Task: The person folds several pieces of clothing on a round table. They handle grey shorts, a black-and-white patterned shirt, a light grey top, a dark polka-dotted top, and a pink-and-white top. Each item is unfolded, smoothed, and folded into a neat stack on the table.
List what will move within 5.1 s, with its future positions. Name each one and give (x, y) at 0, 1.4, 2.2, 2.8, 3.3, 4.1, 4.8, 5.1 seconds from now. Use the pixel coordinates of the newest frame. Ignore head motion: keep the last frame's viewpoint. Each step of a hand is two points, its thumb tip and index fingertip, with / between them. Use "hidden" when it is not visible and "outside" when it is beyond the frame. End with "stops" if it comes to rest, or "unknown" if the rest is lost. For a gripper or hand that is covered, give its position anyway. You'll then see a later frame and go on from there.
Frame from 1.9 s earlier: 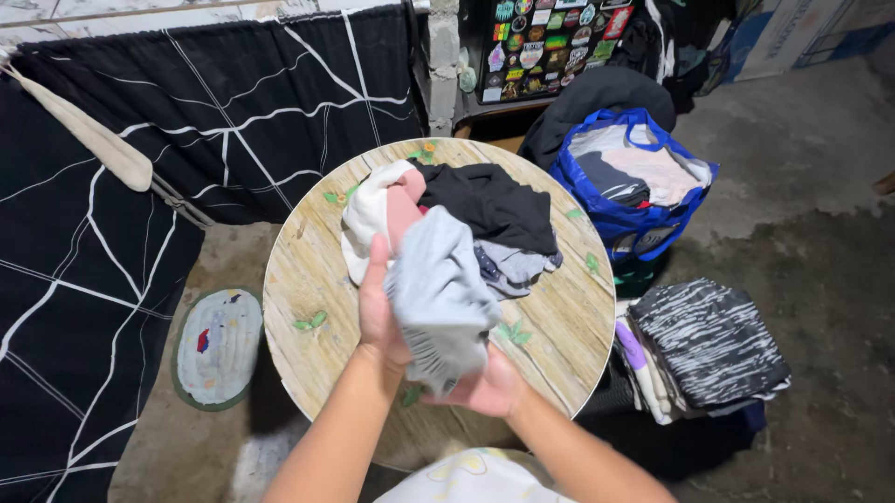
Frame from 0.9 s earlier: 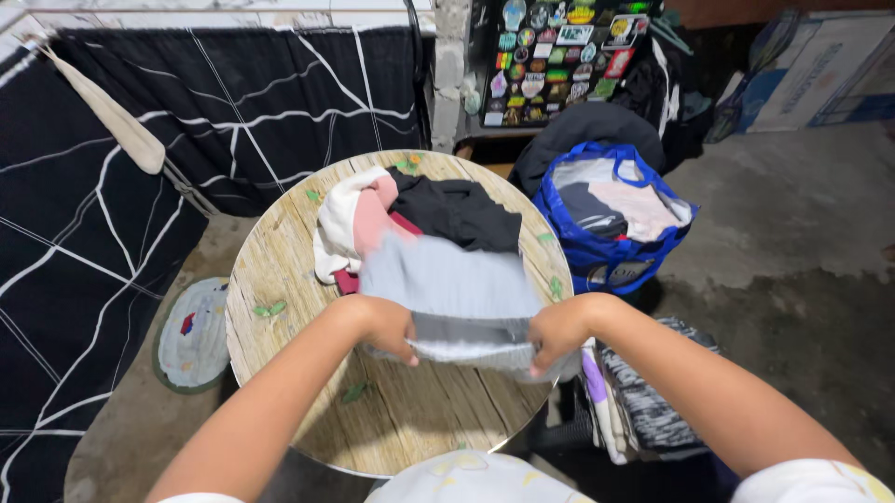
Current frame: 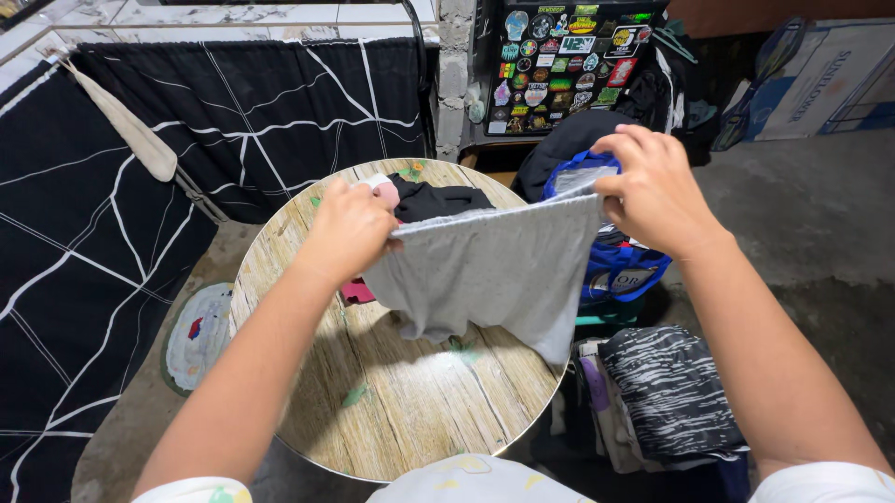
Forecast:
light grey shorts: (489, 272) (460, 261) (523, 325) (483, 372) (496, 366) (667, 383) (648, 370) (672, 341)
left hand: (395, 247)/(383, 234) (413, 214)/(420, 201) (480, 368)/(501, 332) (440, 373)/(434, 349) (462, 371)/(458, 353) (564, 324)/(565, 303) (528, 321)/(532, 312) (538, 324)/(540, 318)
right hand: (612, 204)/(609, 197) (520, 235)/(522, 216) (593, 365)/(581, 337) (534, 363)/(546, 328) (535, 378)/(530, 371) (676, 439)/(701, 436) (675, 377)/(705, 390) (708, 330)/(709, 325)

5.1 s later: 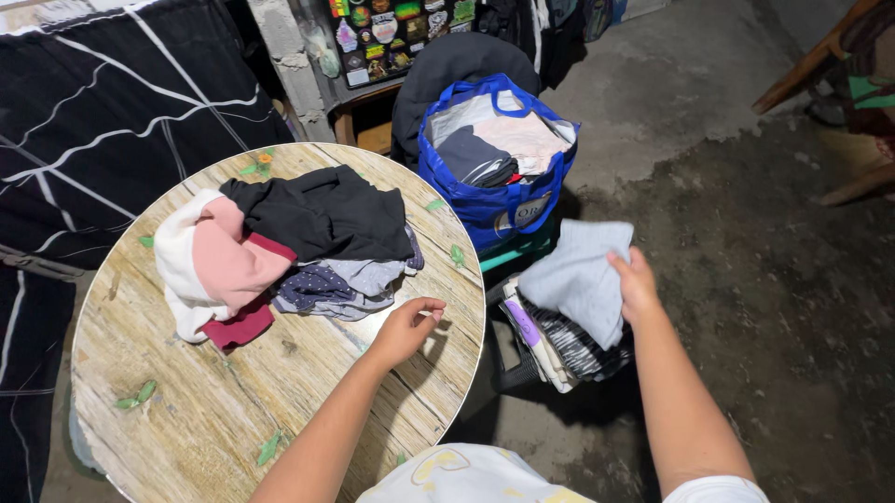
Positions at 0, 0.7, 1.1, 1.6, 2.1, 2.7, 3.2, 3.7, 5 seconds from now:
light grey shorts: (580, 277) (593, 294) (580, 345) stops
navy polka-dotted shorts: (343, 285) (343, 285) (341, 287) (335, 343) (302, 333) (371, 355) (344, 339) (356, 374) (364, 280)
left hand: (440, 317)/(442, 306) (431, 310)/(433, 300) (355, 314)/(342, 291) (276, 279)/(285, 257) (339, 354)/(322, 310) (303, 336)/(301, 318) (227, 335)/(268, 314) (194, 344)/(237, 323) (279, 327)/(276, 320)
right hand: (609, 256)/(611, 248) (602, 319)/(637, 304) (456, 324)/(462, 287) (391, 314)/(394, 269) (381, 315)/(366, 299) (408, 306)/(390, 291) (396, 347)/(391, 341) (440, 336)/(390, 336) (453, 282)/(458, 264)

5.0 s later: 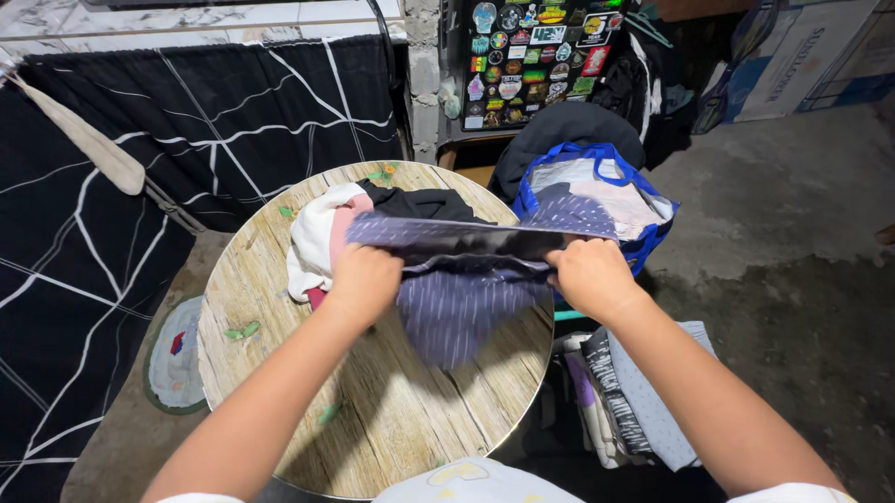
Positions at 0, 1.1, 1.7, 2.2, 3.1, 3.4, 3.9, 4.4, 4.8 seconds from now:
navy polka-dotted shorts: (468, 279) (483, 258) (527, 268) (538, 278) (480, 323) (474, 315) (464, 291) (489, 265) (475, 319)
left hand: (394, 296)/(392, 290) (389, 262)/(385, 262) (367, 247)/(361, 243) (494, 332)/(480, 303) (393, 225)/(389, 200) (481, 239)/(483, 220) (415, 226)/(409, 173) (451, 237)/(440, 207) (443, 387)/(463, 369)
right hand: (552, 300)/(558, 286) (574, 277)/(594, 272) (632, 250)/(627, 238) (608, 227)/(628, 216) (613, 224)/(605, 210) (496, 251)/(499, 241) (546, 269)/(525, 230) (569, 224)/(549, 181) (545, 366)/(543, 359)

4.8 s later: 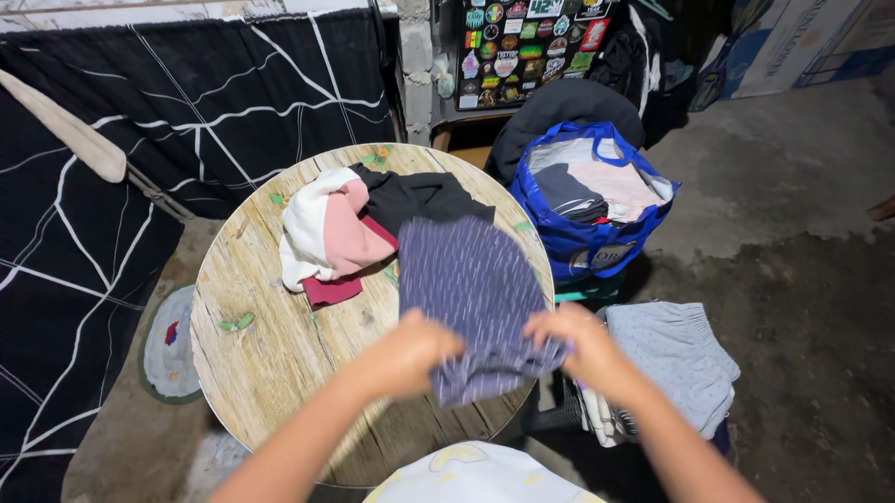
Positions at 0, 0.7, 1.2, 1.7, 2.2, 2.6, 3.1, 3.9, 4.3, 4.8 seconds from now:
navy polka-dotted shorts: (473, 307) (458, 353) (522, 361) (708, 339) (677, 361) stops
pink, white and maroon top: (333, 233) (333, 233) (333, 233) (333, 233) (333, 233) (333, 233) (345, 241) (425, 345) (426, 347) (392, 317)
left hand: (441, 376)/(461, 357) (411, 344)/(384, 328) (479, 365)/(490, 343) (619, 294)/(622, 261) (509, 320)/(516, 301) (402, 258)/(403, 212) (330, 239)/(321, 234) (408, 333)/(404, 306) (420, 327)/(409, 290) (390, 281)/(382, 264)
right hand: (544, 352)/(541, 345) (503, 336)/(520, 310) (568, 362)/(558, 362) (745, 394)/(734, 378) (713, 403)/(743, 407) (564, 340)/(572, 308) (497, 341)/(495, 309) (467, 281)/(464, 274) (478, 268)/(472, 262) (486, 257)/(483, 250)

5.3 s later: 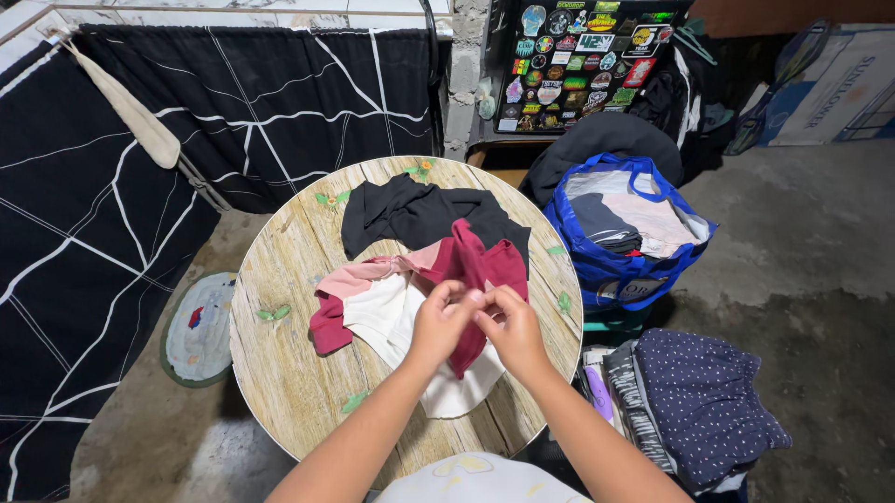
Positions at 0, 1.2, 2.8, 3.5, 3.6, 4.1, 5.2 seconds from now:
pink, white and maroon top: (420, 310) (475, 330) (519, 331) (506, 347) (478, 328) (414, 289) (457, 291)
left hand: (472, 296)/(469, 288) (443, 316)/(455, 306) (479, 291)/(489, 282) (462, 285)/(472, 275) (420, 255)/(421, 246) (340, 234)/(352, 236) (363, 255)/(381, 253)
right hand: (476, 313)/(482, 304) (594, 252)/(599, 247) (515, 272)/(502, 258) (489, 296)/(472, 277) (486, 303)/(467, 283) (658, 207)/(664, 187) (528, 249)/(520, 243)

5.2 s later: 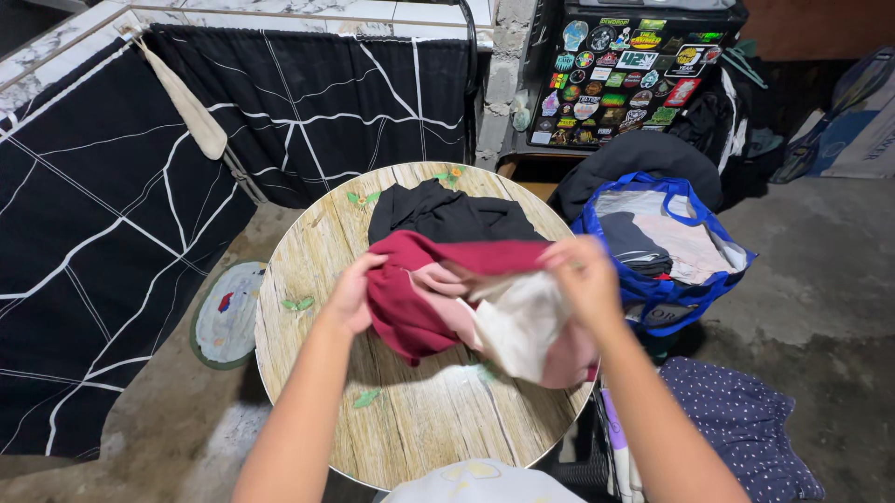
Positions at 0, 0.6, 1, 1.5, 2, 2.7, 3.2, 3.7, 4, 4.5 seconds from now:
pink, white and maroon top: (475, 300) (497, 293) (502, 306) (494, 310) (495, 312) (512, 324) (476, 304) (466, 304) (461, 310) (446, 324)
left hand: (386, 258)/(404, 257) (502, 337)/(503, 289) (494, 315)/(504, 291) (461, 311)/(469, 301) (503, 350)/(499, 342) (565, 366)/(552, 387) (412, 253)/(402, 244) (366, 256)/(358, 253) (351, 270)/(349, 273) (392, 301)/(390, 287)
right hand: (550, 264)/(543, 257) (487, 256)/(474, 243) (482, 283)/(473, 266) (479, 287)/(472, 270) (474, 295)/(463, 280) (464, 308)/(452, 293) (470, 300)/(456, 281) (582, 261)/(563, 240) (588, 236)/(602, 241) (502, 333)/(501, 313)

